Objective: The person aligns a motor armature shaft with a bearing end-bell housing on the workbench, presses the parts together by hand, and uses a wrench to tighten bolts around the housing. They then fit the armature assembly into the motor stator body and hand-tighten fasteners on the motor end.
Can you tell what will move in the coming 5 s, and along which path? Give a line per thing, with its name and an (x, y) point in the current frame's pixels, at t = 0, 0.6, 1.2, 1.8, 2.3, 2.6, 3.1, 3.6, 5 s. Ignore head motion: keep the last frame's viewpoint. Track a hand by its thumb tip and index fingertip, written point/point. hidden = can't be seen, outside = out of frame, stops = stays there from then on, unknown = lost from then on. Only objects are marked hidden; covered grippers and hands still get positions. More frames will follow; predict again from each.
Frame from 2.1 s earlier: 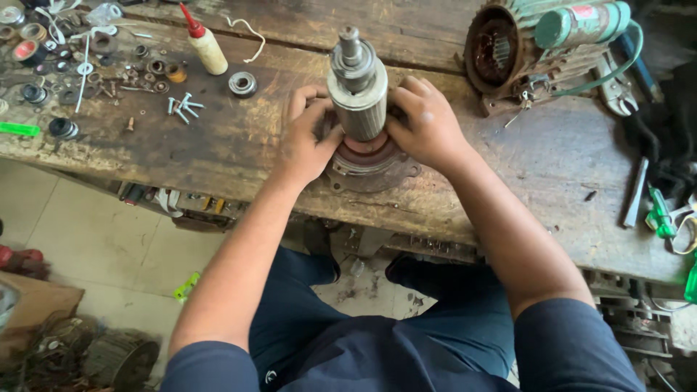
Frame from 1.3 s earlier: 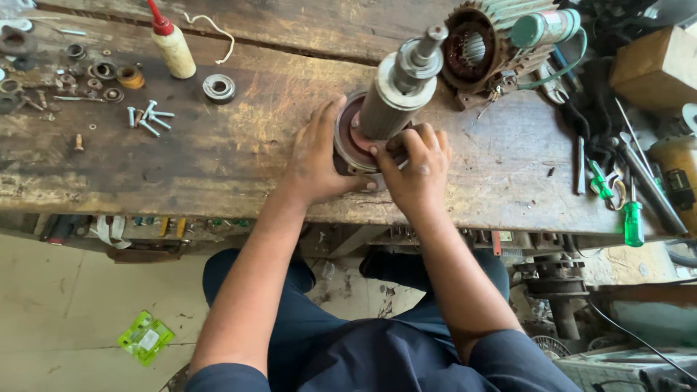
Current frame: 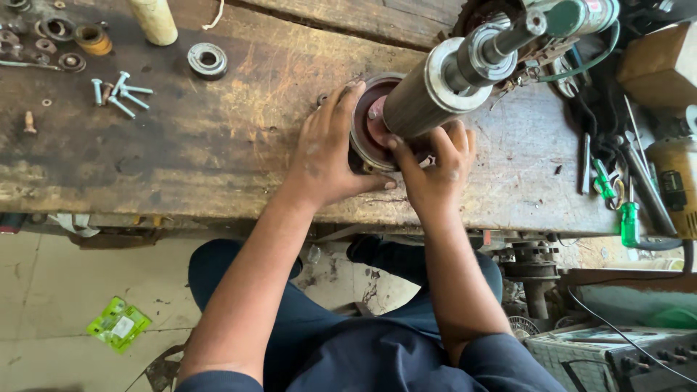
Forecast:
left hand: (393, 187)/(354, 84) (395, 188)/(356, 83) (392, 181)/(354, 80) (393, 183)/(353, 81) (389, 175)/(353, 79) (385, 175)/(351, 78) (379, 176)/(353, 82) (380, 175)/(349, 77) (353, 116)/(354, 94)
right hand: (396, 144)/(413, 138) (399, 144)/(413, 145) (398, 144)/(409, 144) (398, 145)/(405, 137) (396, 143)/(403, 137) (397, 145)/(400, 135) (398, 146)/(401, 135) (399, 146)/(404, 135) (390, 145)/(398, 131)

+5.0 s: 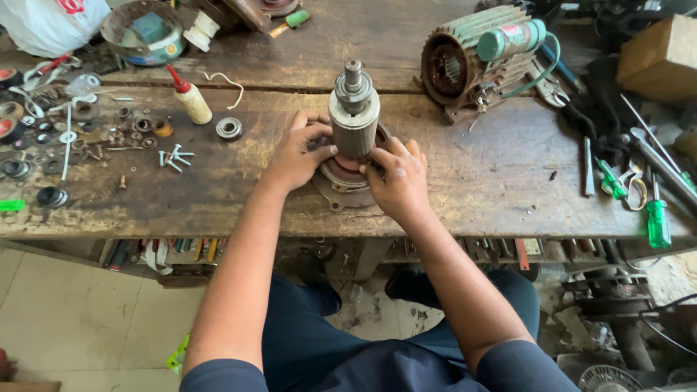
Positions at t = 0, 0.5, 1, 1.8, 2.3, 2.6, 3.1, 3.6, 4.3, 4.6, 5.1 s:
steel ratchet handle: (668, 172) (668, 172) (668, 172) (668, 172) (668, 172) (668, 172) (646, 173) hidden hidden hidden hidden
left hand: (334, 152)/(333, 134) (338, 149)/(336, 135) (333, 165)/(304, 130) (307, 208)/(295, 212) (412, 225)/(405, 212) (416, 222)/(407, 206) (424, 221)/(415, 205) (517, 255)/(529, 226) (496, 249)/(528, 203) (497, 255)/(529, 206) (566, 221)/(593, 188)
right hand: (364, 170)/(368, 157) (368, 169)/(369, 161) (392, 173)/(404, 149) (544, 222)/(559, 212) (599, 207)/(622, 200) (611, 203)/(639, 191) (637, 195)/(670, 185) (662, 196)/(672, 192) (539, 230)/(541, 222) (528, 215)/(533, 208) (650, 221)/(681, 210)

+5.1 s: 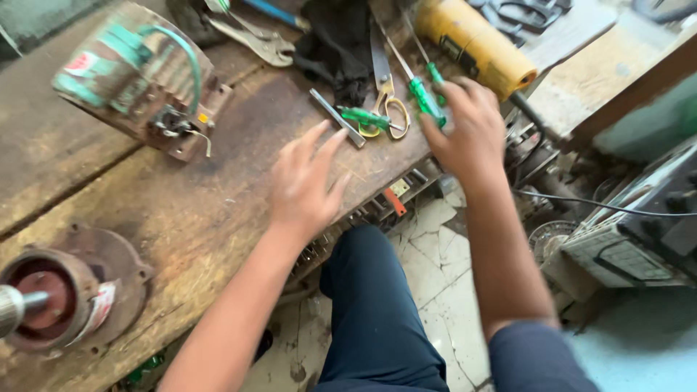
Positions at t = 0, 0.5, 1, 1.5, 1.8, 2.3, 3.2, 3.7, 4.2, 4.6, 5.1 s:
short green screwdriver: (365, 118) (360, 102) (217, 373) (162, 391) hidden hidden hidden hidden hidden hidden hidden
large green-handled screwdriver: (420, 93) (426, 70) (493, 155) (267, 347) (212, 318) (135, 278) (140, 257) stops
long thin green screwdriver: (425, 57) (420, 47) (467, 113) (227, 355) (180, 322) (117, 277) (122, 255) (129, 245) (162, 225) (152, 232) (146, 299)
left hand: (346, 182)/(339, 136) (372, 112)/(362, 87) (208, 359)/(222, 335) (161, 376)/(172, 374) (113, 342)/(85, 349) (114, 318)/(94, 314) (129, 317)/(124, 307) (181, 307)/(170, 288) (179, 295)/(163, 280) (165, 311)/(156, 294) (163, 322)/(159, 302)
right hand: (429, 121)/(444, 94) (428, 93)/(443, 63) (504, 172)/(502, 141) (268, 350)/(250, 333) (129, 320)/(129, 289) (148, 296)/(154, 279) (139, 264)/(121, 245) (144, 255)/(128, 234) (179, 232)/(174, 221) (178, 229)/(178, 217) (160, 232)/(153, 217)

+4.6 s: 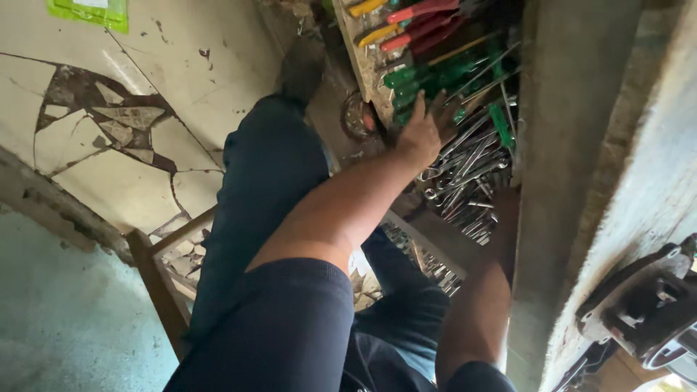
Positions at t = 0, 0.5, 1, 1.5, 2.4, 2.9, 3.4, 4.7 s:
large green-handled screwdriver: (499, 120) (499, 120) (410, 163) (425, 143) (452, 138) stops
long thin green screwdriver: (507, 109) (465, 132) (407, 164) (422, 119) (447, 94) (449, 91) (380, 184) hidden
left hand: (441, 143)/(458, 126) (437, 152)/(451, 136) (354, 171)/(352, 159) (411, 148)/(408, 142) (429, 95)/(432, 88) (425, 97)/(431, 82) (437, 97)/(430, 85) (397, 138)/(388, 126)
right hand: (507, 171)/(516, 169) (528, 185)/(542, 174) (466, 184)/(474, 167) (470, 91)/(480, 69) (413, 162)/(439, 141) (400, 152)/(406, 143) (341, 211)/(342, 195) (432, 123)/(464, 108)

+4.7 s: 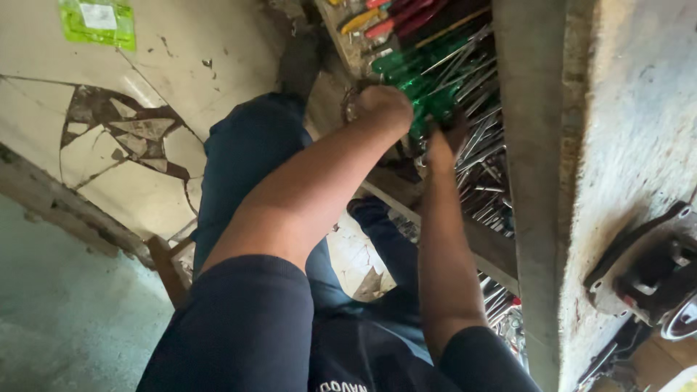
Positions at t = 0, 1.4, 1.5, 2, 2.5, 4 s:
left hand: (395, 124)/(385, 114) (404, 194)/(394, 168) (402, 194)/(393, 174) (400, 199)/(394, 180) (406, 199)/(400, 178) (599, 308)/(598, 294)
right hand: (428, 106)/(460, 88) (446, 181)/(471, 168) (445, 181)/(470, 167) (449, 179)/(478, 158) (467, 165)/(487, 153) (526, 338)/(545, 320)

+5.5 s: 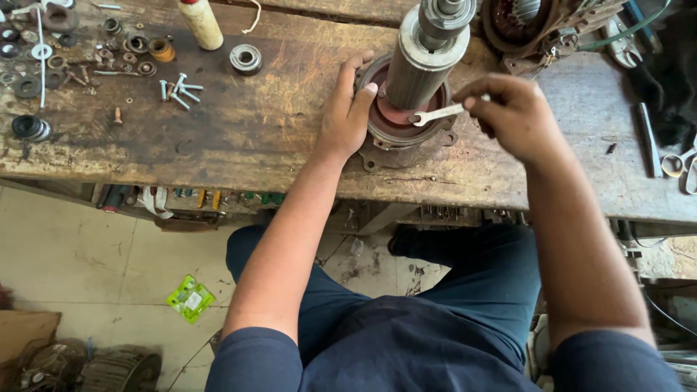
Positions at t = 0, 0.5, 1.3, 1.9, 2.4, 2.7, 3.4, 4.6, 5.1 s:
small silver open-end wrench: (446, 111) (436, 99) (443, 115) (443, 118) (440, 120) (469, 88) (387, 58) (377, 61) (393, 59)
small hex bolt: (415, 119) (412, 119) (412, 120) (411, 119) (409, 120) (407, 121) (400, 122) stops
left hand: (369, 87)/(368, 56) (413, 162)/(370, 62) (410, 152)/(371, 68) (406, 154)/(370, 69) (403, 154)/(366, 69) (409, 160)/(367, 67) (396, 164)/(367, 95) (410, 158)/(388, 91) (407, 154)/(375, 87)
right hand: (468, 105)/(460, 101) (445, 88)/(451, 82) (451, 110)/(468, 111) (452, 115)/(466, 116) (449, 115)/(462, 115) (493, 76)/(495, 78) (386, 61)/(388, 57) (371, 64)/(371, 49) (395, 54)/(410, 42)

